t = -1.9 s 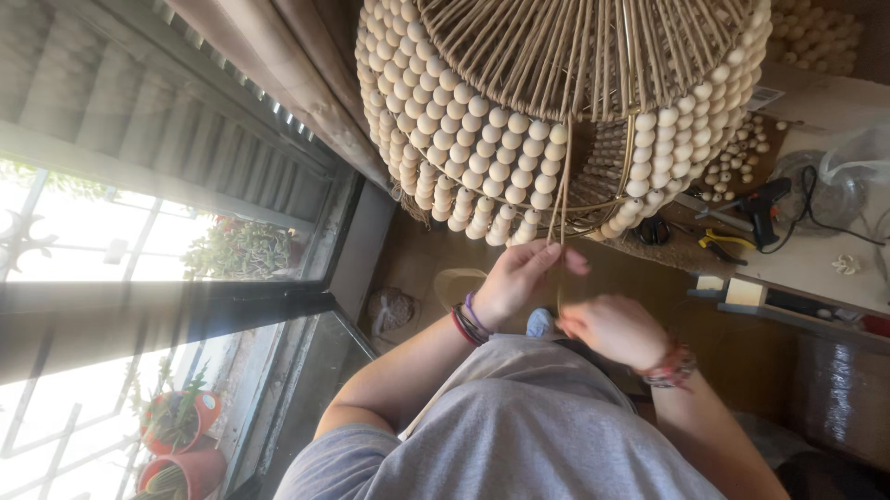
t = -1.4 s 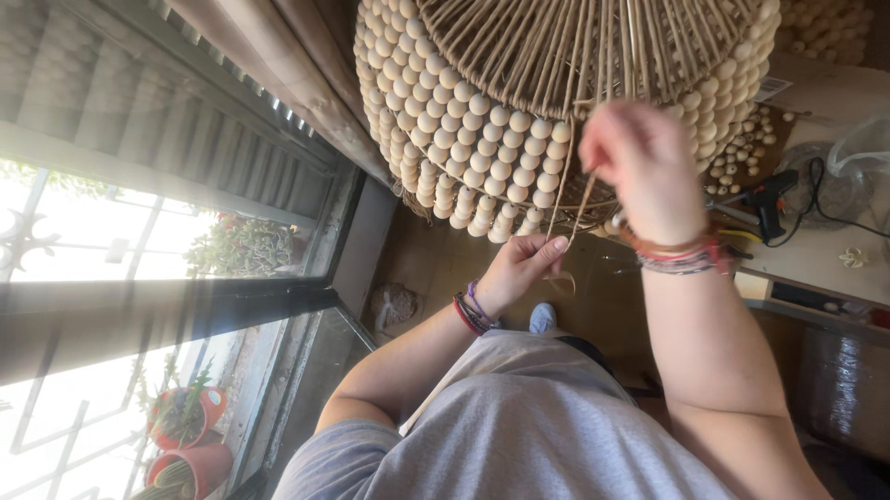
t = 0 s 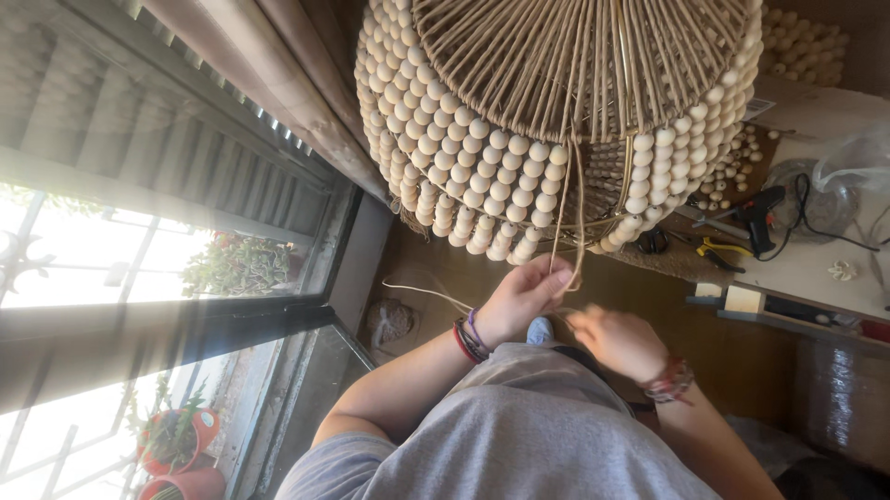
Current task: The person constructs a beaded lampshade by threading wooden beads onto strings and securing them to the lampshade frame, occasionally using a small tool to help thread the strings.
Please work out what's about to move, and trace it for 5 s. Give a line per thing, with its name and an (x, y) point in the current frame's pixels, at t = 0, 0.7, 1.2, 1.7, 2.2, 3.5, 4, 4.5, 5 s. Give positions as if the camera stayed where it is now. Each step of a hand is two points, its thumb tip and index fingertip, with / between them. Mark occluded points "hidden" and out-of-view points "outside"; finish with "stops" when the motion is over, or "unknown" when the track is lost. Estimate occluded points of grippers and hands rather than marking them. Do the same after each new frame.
wooden beaded lampshade: (559, 111) (559, 111) (559, 111) (559, 111) (559, 109) (519, 86) (539, 85) (555, 93) (551, 101)
length of jute twine: (567, 250) (559, 242) (558, 249) (559, 250) (562, 233) hidden hidden (558, 226) (558, 226)
table knife: (709, 221) (709, 221) (709, 221) (709, 221) (709, 221) (675, 210) (766, 200) (622, 171) (582, 148)
left hand: (568, 275)/(577, 278) (572, 266)/(592, 279) (575, 273)/(574, 274) (544, 273)/(543, 227) (542, 275)/(541, 268) (740, 260)/(771, 236) (751, 171)/(775, 156) outside outside
right hand: (574, 335)/(576, 331) (581, 324)/(588, 339) (578, 317)/(580, 313) (603, 292)/(588, 269) (583, 135)/(605, 90) (703, 230)/(704, 221) (773, 236)/(772, 235) (610, 221)/(617, 199) (573, 208)/(587, 197)

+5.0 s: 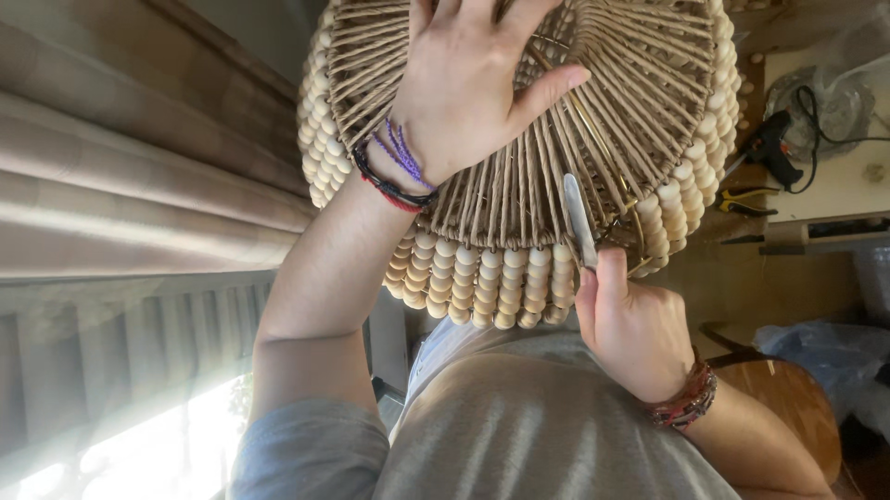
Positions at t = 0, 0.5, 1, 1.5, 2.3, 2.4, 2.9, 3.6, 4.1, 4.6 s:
wooden beaded lampshade: (521, 153) (521, 157) (523, 150) (545, 131) (573, 166) (579, 157) (564, 170) (538, 170) (542, 183) (542, 183)
length of jute twine: (574, 261) (574, 261) (574, 261) (574, 261) (574, 261) (574, 261) (559, 267) (582, 316) (570, 249) (579, 277)
table knife: (581, 231) (577, 231) (571, 231) (707, 245) (681, 187) hidden hidden hidden hidden hidden
left hand: (589, 70)/outside (583, 55)/(542, 48) (583, 59)/(532, 54) (734, 277)/(748, 243) (623, 269)/(599, 264) (599, 264)/(568, 277) (588, 327)/(591, 293) (589, 292)/(605, 266) (584, 319)/(575, 290) (593, 330)/(586, 295)
right hand: (591, 279)/(602, 264) (586, 267)/(598, 258) (612, 255)/(611, 259) (707, 251)/(695, 232) (699, 187)/(687, 166) (712, 178)/(703, 163) (594, 320)/(573, 292) (583, 280)/(560, 284) (610, 277)/(592, 251) (556, 226)/(544, 238)

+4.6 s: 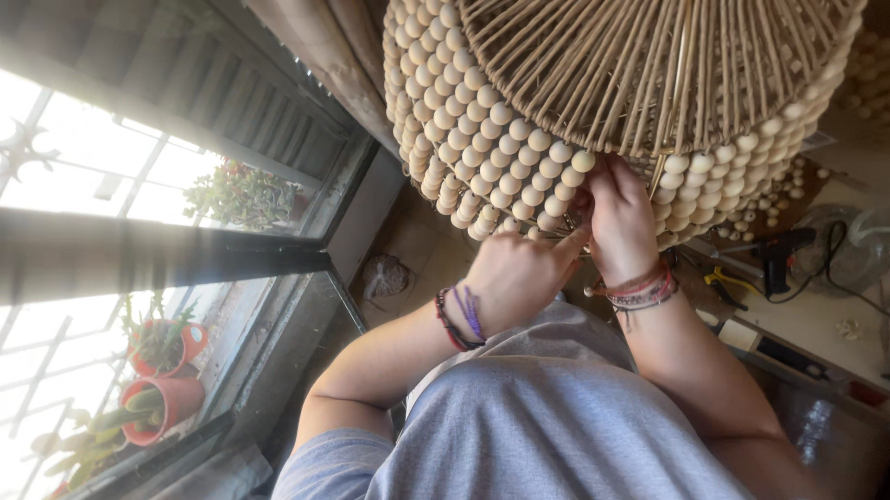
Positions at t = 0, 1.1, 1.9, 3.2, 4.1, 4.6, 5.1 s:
wooden beaded lampshade: (619, 104) (630, 88) (651, 96) (595, 133) stops
length of jute twine: (581, 222) hidden hidden (625, 305) (572, 263) (574, 284) (575, 276)
left hand: (568, 261)/(582, 229) (614, 119)/(620, 85) (648, 62)/(616, 72) (559, 284)/(574, 311) (589, 278)/(599, 300) (566, 284)/(583, 289) (572, 286)/(566, 302)
right hand: (596, 155)/(578, 163) (597, 144)/(596, 158) (592, 144)/(587, 181) (873, 298)/(832, 315) (559, 334)/(558, 334) (612, 311)/(605, 321) (586, 249)/(559, 241)

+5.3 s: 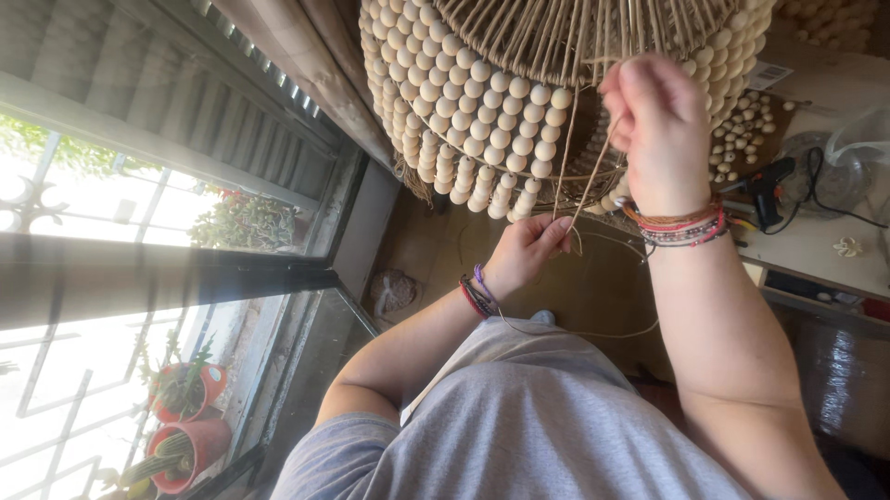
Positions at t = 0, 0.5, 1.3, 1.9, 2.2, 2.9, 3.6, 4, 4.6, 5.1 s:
wooden beaded lampshade: (563, 83) (563, 83) (563, 83) (563, 83) (563, 83) (563, 83) (563, 83) (563, 83) (567, 52) (570, 50)
length of jute twine: (576, 215) (574, 218) (574, 211) (575, 226) (584, 227) (566, 212) (579, 159) (567, 195) hidden hidden
left hand: (569, 219)/(565, 251) (566, 223)/(575, 245) (568, 218)/(574, 239) (571, 220)/(579, 241) (572, 235)/(568, 229) (563, 223)/(582, 236) (568, 228)/(575, 177) (562, 218)/(569, 196) (574, 84)/(577, 57) (571, 79)/(584, 54)
right hand: (627, 65)/(607, 92) (581, 285)/(577, 280) (580, 248)/(572, 262) (588, 295)/(585, 299) (595, 269)/(587, 290) (590, 290)/(598, 294) (623, 180)/(608, 149) (577, 108)/(574, 117) (575, 115)/(573, 129) (562, 119)/(558, 138)

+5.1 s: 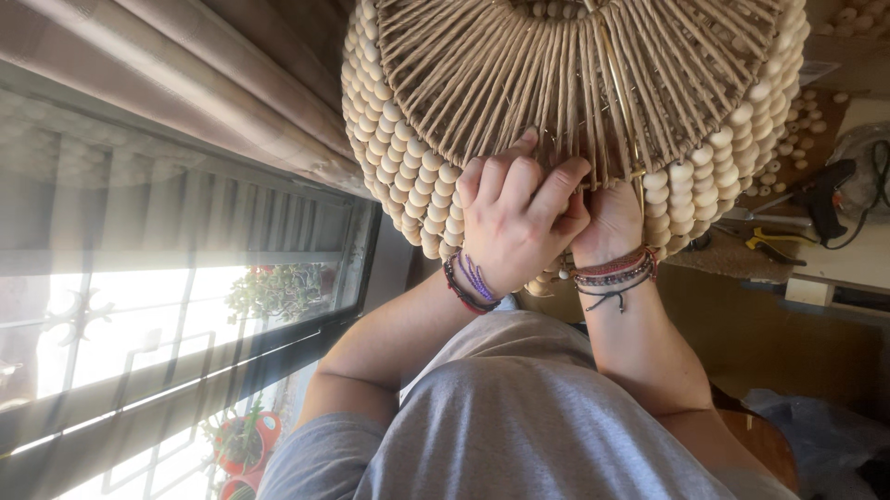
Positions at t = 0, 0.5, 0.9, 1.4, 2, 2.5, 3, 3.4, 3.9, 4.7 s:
wooden beaded lampshade: (570, 122) (581, 122) (578, 123) (576, 121) (585, 126) (586, 145) (572, 171) stops
length of jute twine: hidden hidden hidden hidden (547, 312) (578, 291) (601, 294) (601, 340) (588, 283) (594, 297)
left hand: (570, 193)/(581, 168) (573, 188)/(584, 154) (566, 194)/(569, 143) (602, 180)/(566, 152) (656, 173)/(636, 164) (577, 357)/(597, 371) (591, 331)/(595, 348) (576, 342)/(585, 358) (581, 295)/(598, 316) (599, 318)/(588, 315)
right hand: (573, 173)/(570, 196) (596, 200)/(596, 225) (602, 213)/(605, 238) (558, 192)/(566, 217) (598, 273)/(588, 264) (599, 261)/(590, 258) (623, 270)/(611, 264) (743, 339)/(730, 357) (625, 309)/(617, 286) (623, 337)/(600, 336)

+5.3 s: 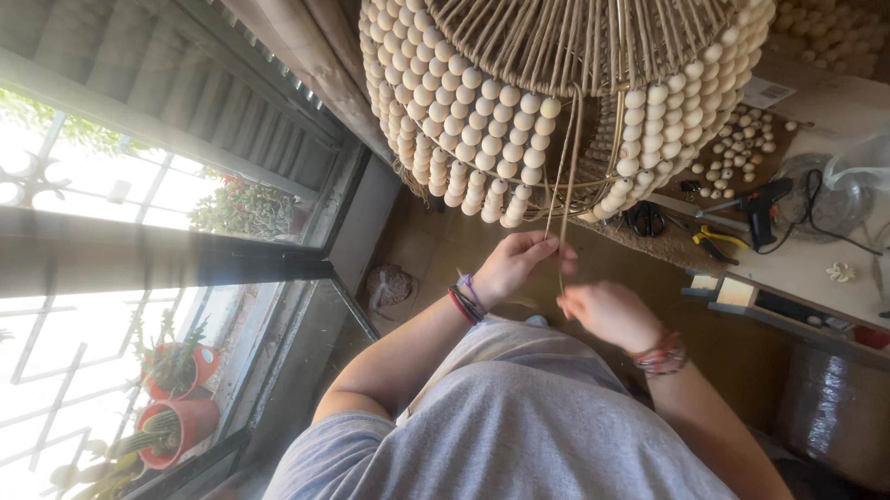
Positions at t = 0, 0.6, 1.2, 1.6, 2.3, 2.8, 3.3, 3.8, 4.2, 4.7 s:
length of jute twine: (562, 229) (567, 236) (554, 221) (565, 247) (567, 237) (567, 243) (570, 229) (599, 236) (664, 215) (815, 147)
left hand: (560, 240)/(574, 256) (566, 254)/(557, 256) (567, 267)/(551, 266) (569, 261)/(556, 261) (572, 251)/(573, 266) (573, 250)/(582, 268) (551, 254)/(547, 252) (683, 258)/(704, 271) (757, 219)/(773, 236) (803, 156)/(807, 176)
right hand: (567, 302)/(570, 317) (582, 288)/(565, 276) (585, 266)/(565, 232) (576, 291)/(582, 304) (568, 310)/(573, 305) (585, 305)/(588, 314) (591, 280)/(596, 304) (651, 318)/(653, 328) (678, 282)/(677, 286) (759, 187)/(777, 145)

